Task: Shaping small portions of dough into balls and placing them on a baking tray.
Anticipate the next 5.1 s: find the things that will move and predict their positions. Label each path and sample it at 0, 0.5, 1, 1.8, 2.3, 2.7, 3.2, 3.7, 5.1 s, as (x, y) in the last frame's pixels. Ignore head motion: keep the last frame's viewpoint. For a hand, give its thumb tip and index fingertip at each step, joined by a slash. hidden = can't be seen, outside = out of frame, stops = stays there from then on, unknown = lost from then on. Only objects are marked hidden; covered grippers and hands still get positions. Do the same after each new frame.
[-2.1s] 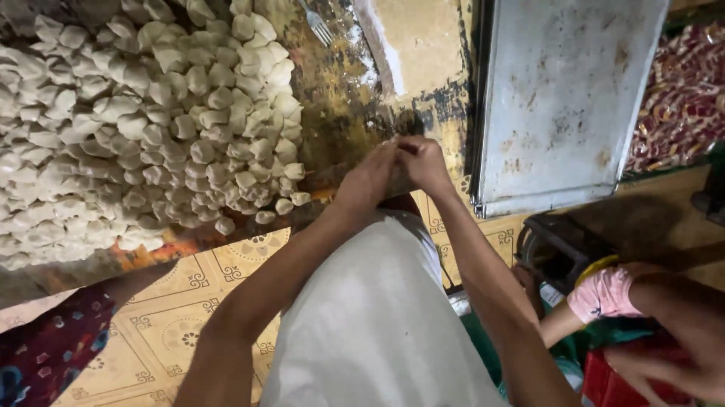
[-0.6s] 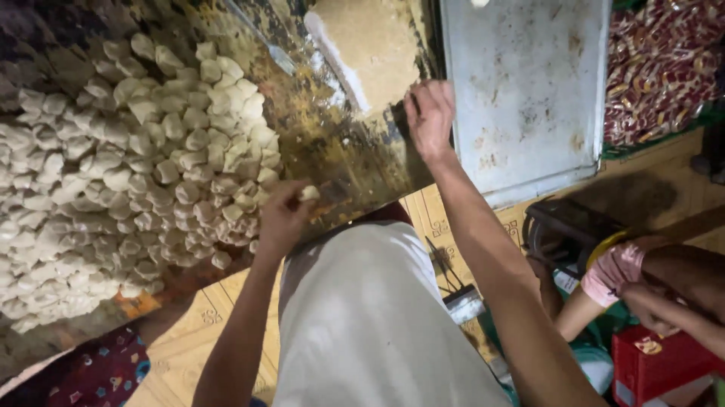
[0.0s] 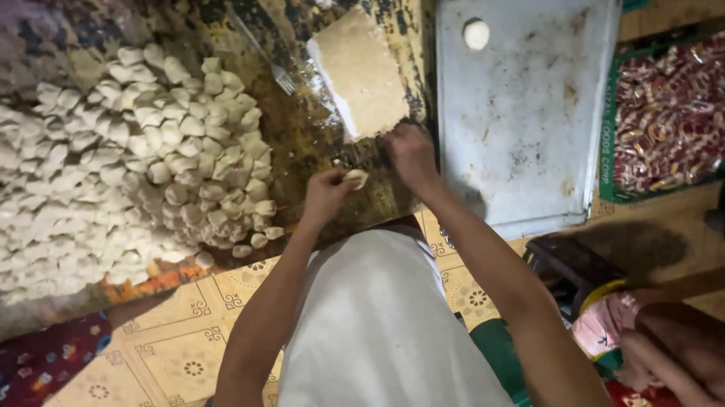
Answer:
small dough ball: (356, 177) (367, 157) (358, 160) (355, 176) (378, 175) (377, 184) (498, 40) (481, 49) (481, 49)
small dough ball: hidden hidden hidden hidden hidden hidden (277, 190) (353, 190) (354, 170)
left hand: (357, 186)/(354, 182) (367, 168)/(361, 157) (357, 163)/(356, 154) (354, 186)/(356, 174) (374, 201)/(377, 172) (294, 201)/(290, 190) (291, 196)/(283, 188) (357, 203)/(349, 186) (353, 184)/(353, 166)
right hand: (385, 142)/(390, 143) (369, 167)/(373, 166) (357, 175)/(360, 161) (361, 191)/(355, 177) (379, 185)/(379, 177) (386, 188)/(386, 177) (486, 68)/(498, 46) (409, 121)/(420, 105) (360, 176)/(359, 165)

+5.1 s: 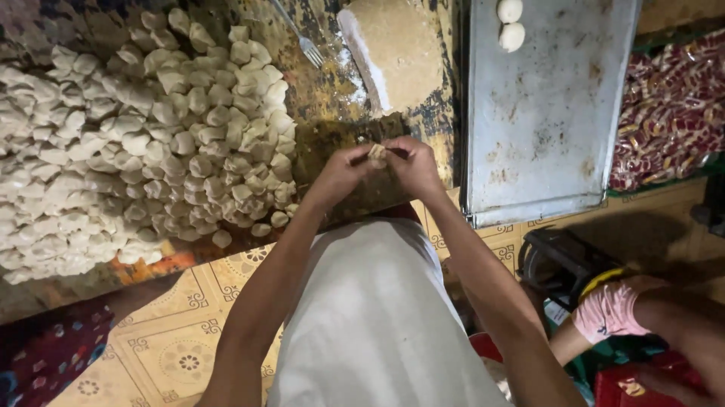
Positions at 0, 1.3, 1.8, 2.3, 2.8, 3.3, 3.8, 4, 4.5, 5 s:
small dough ball: (377, 153) (402, 158) (531, 43) (532, 26) (534, 8) stops
small dough ball: hidden hidden hidden (315, 154) (361, 173) (384, 136) (384, 140) (378, 144) (377, 158) (395, 152)
left hand: (375, 167)/(376, 149) (395, 164)/(397, 128) (289, 174)/(284, 152) (320, 167)/(307, 145) (365, 183)/(362, 170) (385, 145)/(382, 144) (390, 153)/(385, 137) (383, 153)/(380, 139) (376, 164)/(378, 154) (399, 182)/(398, 148)
right hand: (382, 160)/(382, 148) (405, 163)/(406, 154) (536, 53)/(540, 41) (512, 61)/(515, 46) (413, 101)/(417, 101) (396, 133)/(401, 130) (393, 149)/(390, 138) (386, 156)/(385, 140) (387, 162)/(385, 156) (396, 166)/(395, 158)

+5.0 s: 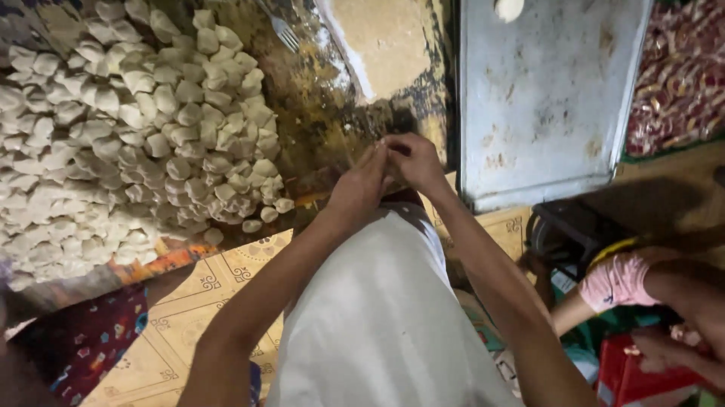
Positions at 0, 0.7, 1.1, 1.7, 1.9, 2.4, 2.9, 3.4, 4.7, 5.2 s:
small dough ball: (383, 145) (542, 11) outside stops
small dough ball: hidden hidden (256, 83) (336, 152) (342, 167) (368, 120) (368, 133) (362, 145) outside outside
left hand: (388, 178)/(384, 142) (344, 158)/(347, 140) (280, 111)/(275, 86) (328, 152)/(325, 139) (343, 167)/(345, 158) (375, 130)/(366, 124) (371, 143)/(368, 126) (361, 155)/(363, 142) (330, 157)/(331, 141) (253, 58)/(242, 35)
right hand: (387, 157)/(386, 149) (530, 36)/(543, 9) (531, 47)/(529, 31) (406, 82)/(414, 77) (402, 83)/(405, 88) (385, 132)/(379, 119) (374, 145)/(376, 131) (371, 158)/(364, 144) outside (508, 64)/(506, 42)

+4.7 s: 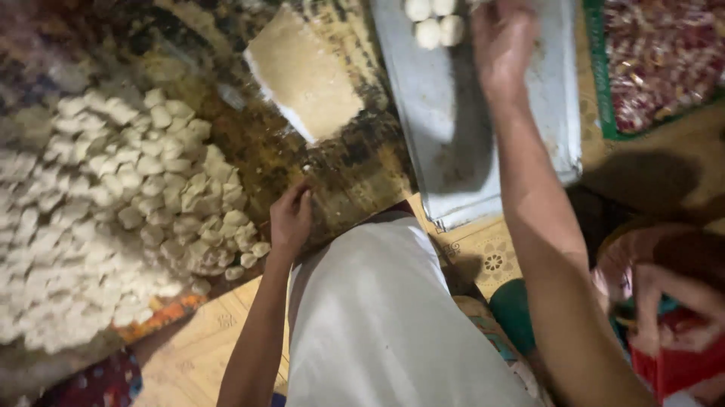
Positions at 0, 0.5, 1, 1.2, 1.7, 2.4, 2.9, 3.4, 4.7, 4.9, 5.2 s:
small dough ball: hidden hidden (302, 189) (323, 215) (345, 159) (338, 176) (342, 186) (355, 176) (473, 21) stops
left hand: (307, 197)/(307, 183) (226, 121)/(213, 105) (306, 194)/(300, 177) (330, 221)/(325, 204) (345, 167)/(341, 162) (341, 182)/(340, 168) (338, 188)/(341, 179) (335, 179)/(328, 155) (216, 193)/(195, 177) (194, 199)/(188, 185) (197, 191)/(184, 186)
right hand: (476, 21)/(480, 7) (445, 94)/(441, 75) (367, 116)/(373, 108) (363, 112)/(370, 120) (355, 160)/(351, 152) (345, 179)/(337, 164) (350, 183)/(348, 178) (362, 177)/(362, 167) (381, 151)/(380, 145) (361, 132)/(365, 122) (342, 118)/(351, 122)

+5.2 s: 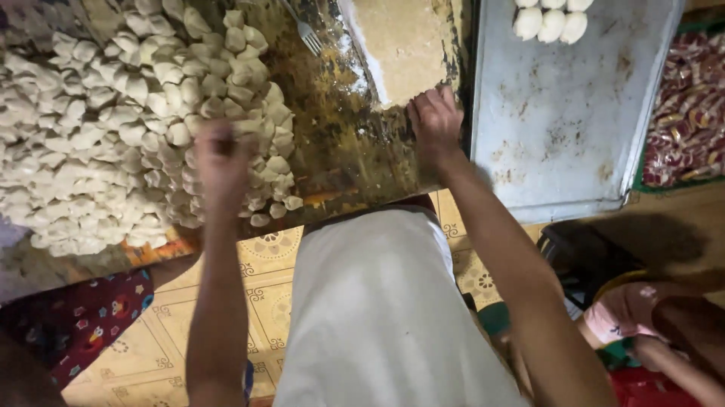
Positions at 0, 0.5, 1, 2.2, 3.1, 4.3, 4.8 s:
small dough ball: (244, 131) (371, 143) (391, 150) (405, 157) (622, 8) (610, 2) (610, 2)
small dough ball: hidden hidden hidden hidden hidden (360, 183) (395, 134)
left hand: (253, 142)/(241, 133) (374, 155)/(371, 144) (393, 161)/(392, 145) (406, 208)/(406, 152) (365, 163)/(367, 151) (364, 190)/(359, 180) (397, 142)/(392, 134)
right hand: (407, 101)/(415, 108) (395, 137)/(397, 133) (399, 164)/(397, 150) (407, 171)/(404, 163) (592, 44)/(608, 17) (417, 97)/(422, 103) (409, 152)/(404, 138)

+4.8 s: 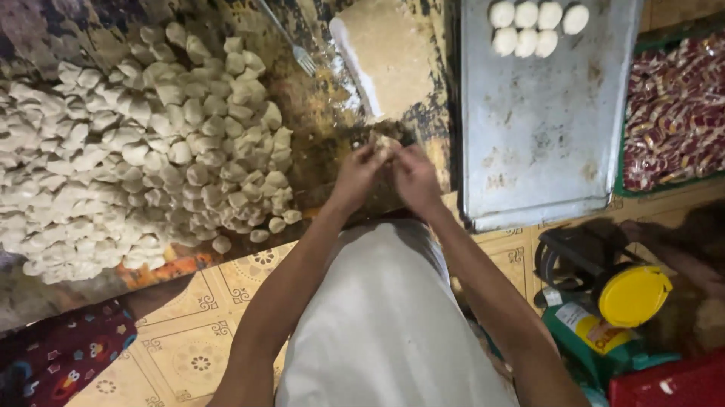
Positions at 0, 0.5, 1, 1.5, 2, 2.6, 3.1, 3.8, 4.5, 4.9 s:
small dough ball: (383, 145) (379, 153) (374, 164) (398, 165) (458, 138) (577, 39) stops
small dough piece: hidden hidden hidden hidden hidden hidden (302, 130) (357, 166) (380, 156) (374, 160)
left hand: (384, 153)/(380, 146) (380, 167)/(381, 149) (372, 171)/(375, 161) (403, 201)/(403, 157) (372, 173)/(380, 153) (354, 173)/(355, 161) (303, 133)/(297, 130) (359, 176)/(360, 169) (380, 172)/(380, 154) (373, 172)/(372, 161)
right hand: (397, 163)/(391, 149) (386, 169)/(385, 152) (383, 180)/(378, 165) (398, 176)/(398, 168) (457, 146)/(466, 127) (575, 69)/(581, 45) (413, 135)/(411, 129) (389, 120)/(397, 121) (383, 166)/(382, 152) (382, 172)/(379, 164)

